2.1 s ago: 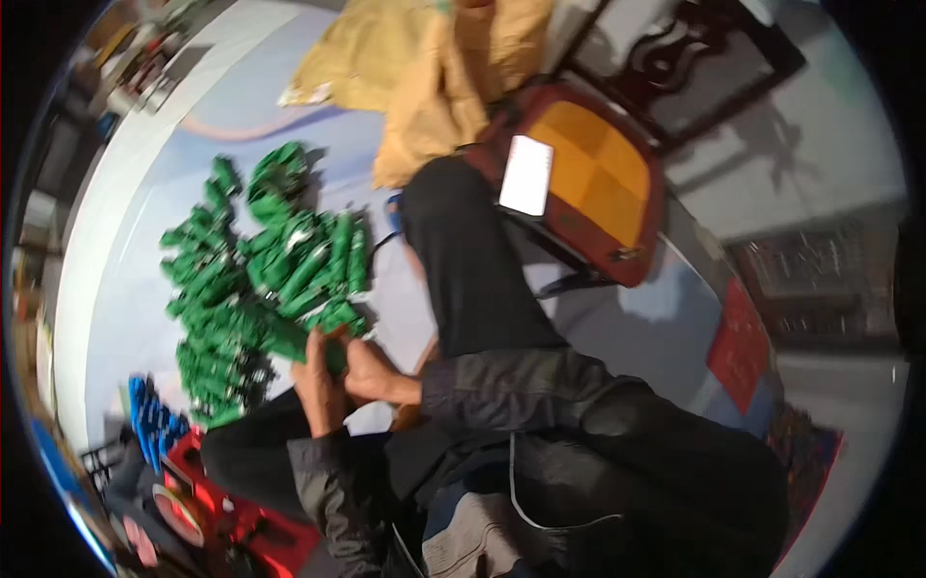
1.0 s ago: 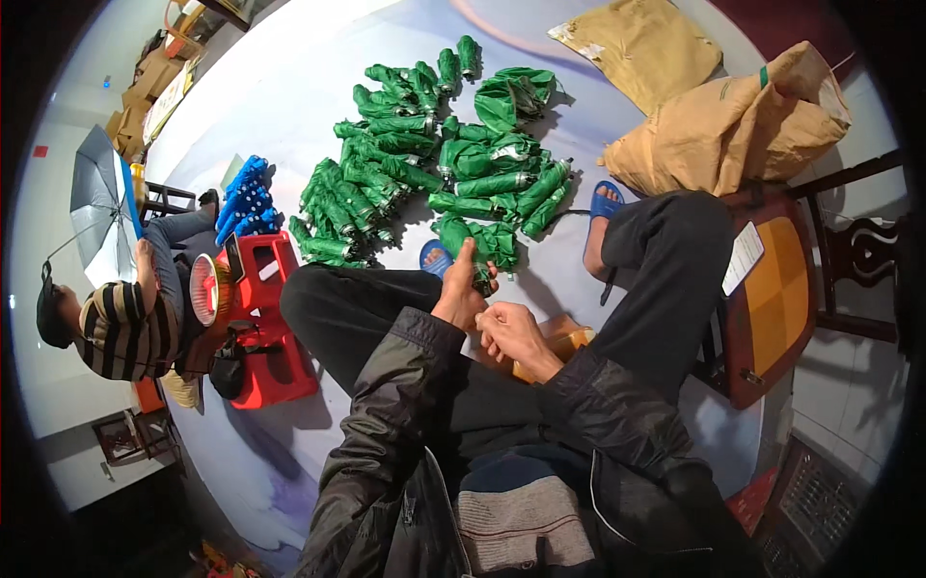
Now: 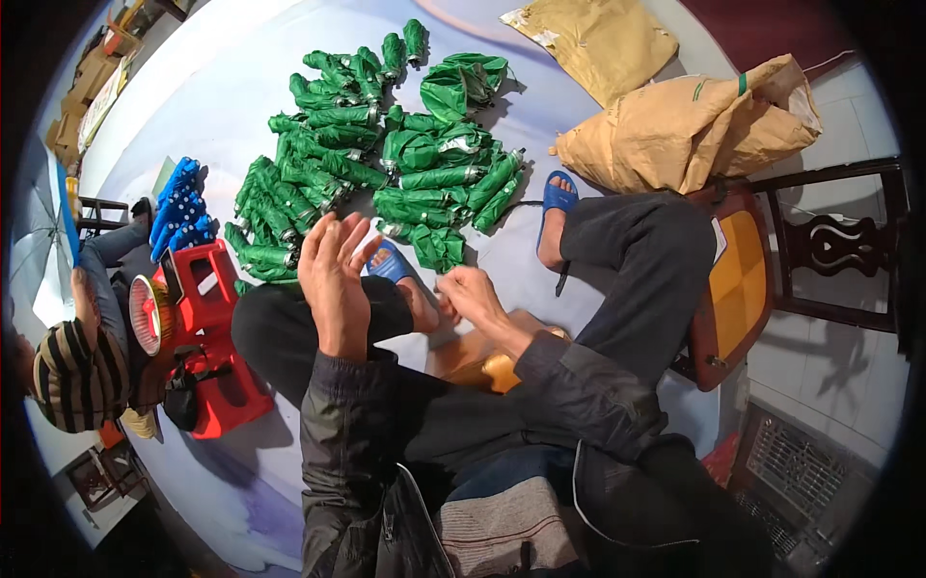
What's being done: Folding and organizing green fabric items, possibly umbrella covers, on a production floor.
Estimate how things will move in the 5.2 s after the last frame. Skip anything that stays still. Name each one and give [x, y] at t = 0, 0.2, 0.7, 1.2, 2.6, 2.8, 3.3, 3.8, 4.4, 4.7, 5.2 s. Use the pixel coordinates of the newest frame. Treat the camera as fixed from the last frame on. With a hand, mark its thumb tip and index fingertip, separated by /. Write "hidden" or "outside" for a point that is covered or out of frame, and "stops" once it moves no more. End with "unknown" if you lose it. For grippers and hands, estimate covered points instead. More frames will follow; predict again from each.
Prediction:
loose green folding umbrella: [447, 152] [447, 152] [447, 152] [462, 165] [447, 244] [446, 267] [445, 285] [440, 260] [481, 230] [439, 241] [395, 250]
left hand: [330, 224]/[336, 212] [339, 228]/[348, 216] [360, 233]/[370, 226] [365, 234]/[377, 228] [351, 206]/[364, 198] [367, 201]/[405, 203] [382, 221]/[386, 195] [355, 215]/[351, 191] [458, 266]/[476, 291] [423, 263]/[448, 277] [418, 263]/[425, 270]
right hand: [443, 282]/[442, 293] [448, 220]/[446, 227] [462, 208]/[454, 193] [494, 177]/[498, 167] [528, 212]/[526, 240] [516, 229]/[515, 259] [508, 258]/[505, 289] [494, 288]/[487, 306] [481, 273]/[477, 303] [461, 300]/[466, 324] [528, 264]/[519, 241]

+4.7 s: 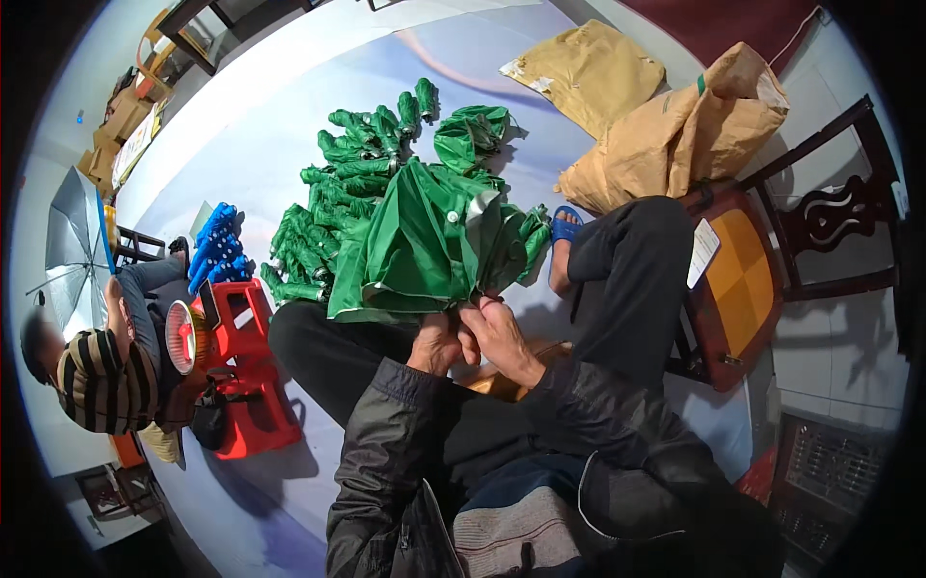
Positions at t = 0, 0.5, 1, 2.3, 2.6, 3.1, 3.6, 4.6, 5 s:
loose green folding umbrella: [431, 243] [405, 257] [405, 255] [427, 244] [421, 245] [430, 244] [425, 243] [412, 244] [408, 246]
left hand: [432, 286]/[455, 297] [427, 285]/[434, 291] [467, 324]/[454, 315] [428, 299]/[446, 293] [428, 297]/[440, 300] [465, 312]/[469, 322] [444, 283]/[460, 296] [430, 282]/[448, 288] [431, 282]/[447, 291]
right hand: [463, 310]/[470, 333] [511, 265]/[504, 249] [496, 248]/[483, 249] [513, 223]/[505, 211] [527, 215]/[522, 210] [526, 215]/[517, 220] [504, 259]/[492, 236] [507, 255]/[493, 219] [500, 275]/[496, 250]

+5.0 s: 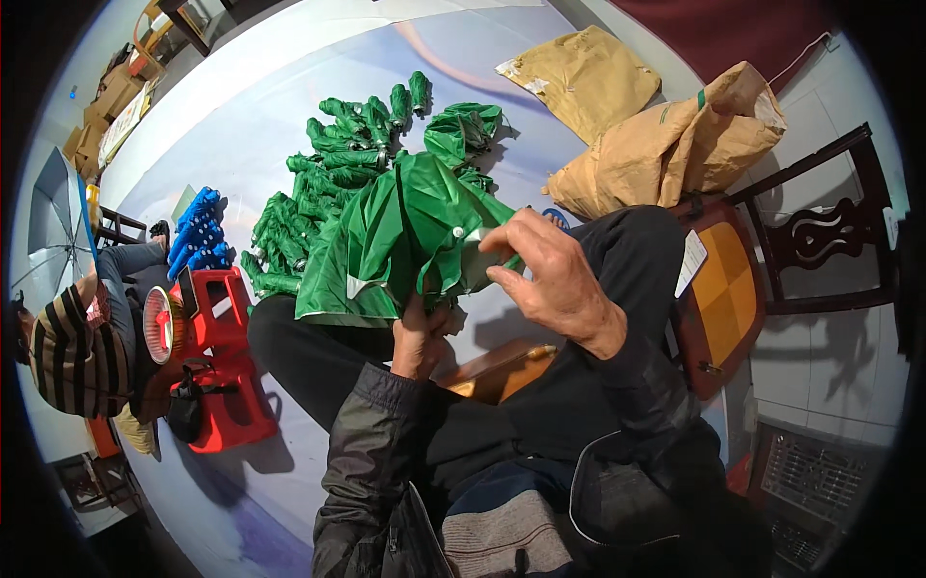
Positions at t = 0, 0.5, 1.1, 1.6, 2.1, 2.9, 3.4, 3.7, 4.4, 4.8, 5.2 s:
loose green folding umbrella: [402, 240] [404, 241] [415, 239] [415, 241] [421, 242] [431, 242] [430, 240] [444, 241] [460, 241] [468, 245] [454, 242]
left hand: [424, 278]/[439, 288] [426, 281]/[442, 286] [428, 279]/[438, 285] [423, 275]/[434, 281] [441, 285]/[449, 284] [435, 296]/[452, 291] [436, 297]/[450, 290] [461, 304]/[468, 298] [498, 319]/[510, 305] [500, 314]/[504, 302] [498, 323]/[498, 308]
right hand: [499, 275]/[497, 250] [507, 247]/[505, 225] [519, 242]/[513, 233] [513, 246]/[502, 243] [479, 286]/[496, 298] [439, 284]/[433, 264] [455, 297]/[444, 277] [460, 301]/[439, 283] [443, 318]/[421, 299] [468, 322]/[447, 306] [487, 303]/[472, 294]

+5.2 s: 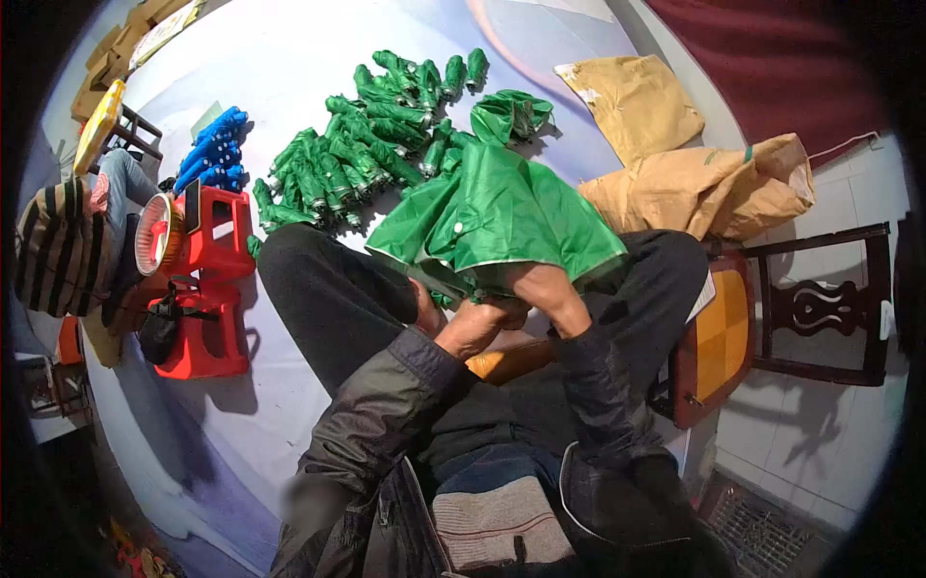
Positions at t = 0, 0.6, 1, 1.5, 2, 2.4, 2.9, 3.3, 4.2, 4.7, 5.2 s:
loose green folding umbrella: [493, 217] [500, 215] [502, 215] [477, 211] [481, 209] [463, 206] [467, 212] [477, 219] [474, 212] [473, 218] [474, 220]
left hand: [518, 305]/[520, 291] [526, 296]/[512, 310] [515, 293]/[507, 302] [499, 277]/[495, 285] [504, 270]/[506, 280] [491, 273]/[501, 275] [496, 277]/[491, 261] [509, 274]/[493, 264] [476, 273]/[494, 271] [482, 284]/[492, 277] [479, 293]/[486, 285]
right hand: [510, 283]/[498, 271] [524, 223]/[508, 209] [526, 235]/[513, 220] [547, 272]/[548, 262] [517, 286]/[510, 282] [515, 302]/[499, 275] [424, 293]/[430, 291] [390, 292]/[401, 274] [493, 273]/[496, 262] [477, 274]/[480, 248] [496, 276]/[501, 246]

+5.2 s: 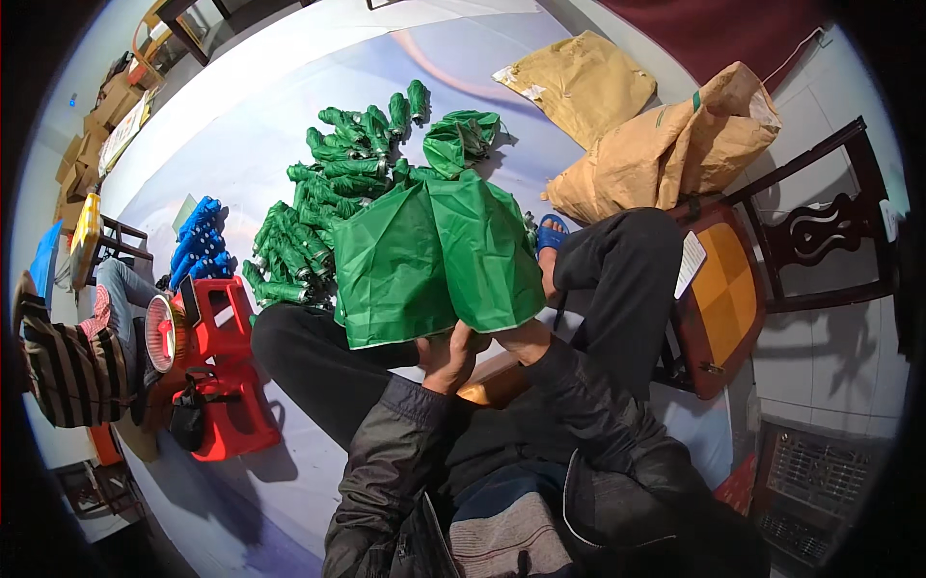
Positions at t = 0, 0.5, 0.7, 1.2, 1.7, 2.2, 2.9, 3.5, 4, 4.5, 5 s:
loose green folding umbrella: [437, 257] [446, 257] [451, 259] [456, 264] [462, 267] [454, 252] [430, 249] [425, 247] stops
left hand: [464, 323]/[471, 313] [475, 318]/[490, 311] [479, 325]/[486, 308] [446, 316]/[472, 298] [485, 335]/[465, 290] [469, 296]/[477, 295] [434, 296]/[458, 294] [439, 295]/[463, 301] [430, 286]/[448, 290] [430, 285]/[447, 303] [427, 282]/[445, 291]
right hand: [466, 308]/[461, 279] [468, 316]/[467, 287] [469, 341]/[464, 311] [472, 329]/[467, 306] [431, 360]/[417, 341] [392, 370]/[366, 341] [465, 295]/[466, 289] [475, 274]/[477, 247] [476, 307]/[472, 264] [491, 233]/[477, 216] [510, 236]/[483, 220]

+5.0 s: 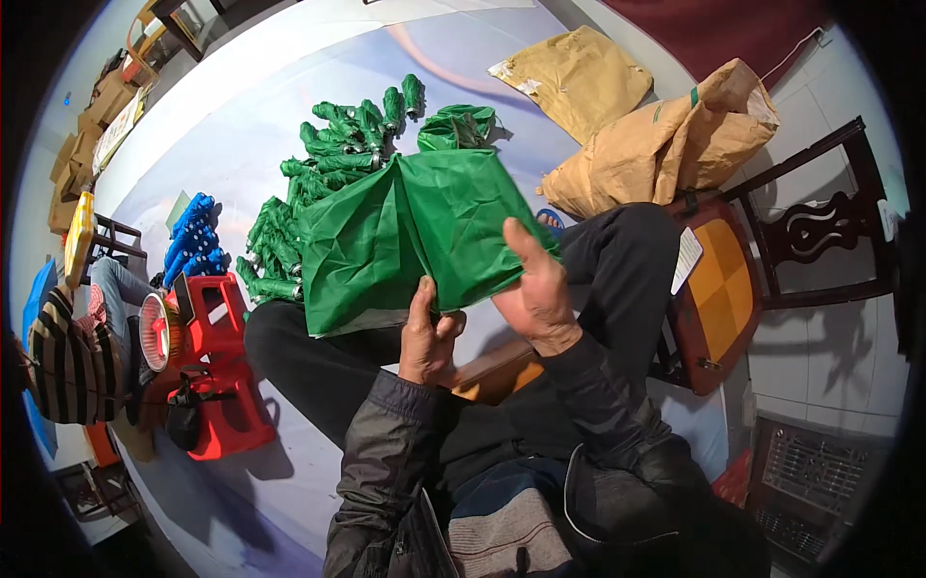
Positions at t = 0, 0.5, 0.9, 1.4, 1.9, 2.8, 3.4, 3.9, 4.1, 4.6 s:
loose green folding umbrella: [414, 238] [395, 240] [394, 237] [395, 249] [391, 249] [436, 255] [461, 250] [461, 260] [467, 267] [494, 262]
left hand: [423, 277]/[441, 286] [400, 273]/[419, 282] [405, 276]/[421, 284] [425, 285]/[440, 271] [435, 286]/[453, 285] [478, 340]/[494, 317] [478, 335]/[490, 327] [489, 328]/[482, 354] [493, 338]/[488, 364] [509, 345]/[501, 340]
right hand: [507, 230]/[480, 214] [516, 265]/[486, 272] [518, 267]/[533, 217] [467, 292]/[449, 257] [472, 302]/[457, 270] [436, 262]/[424, 217] [377, 338]/[364, 304] [487, 207]/[480, 169] [484, 211]/[479, 195] [503, 191]/[509, 181]

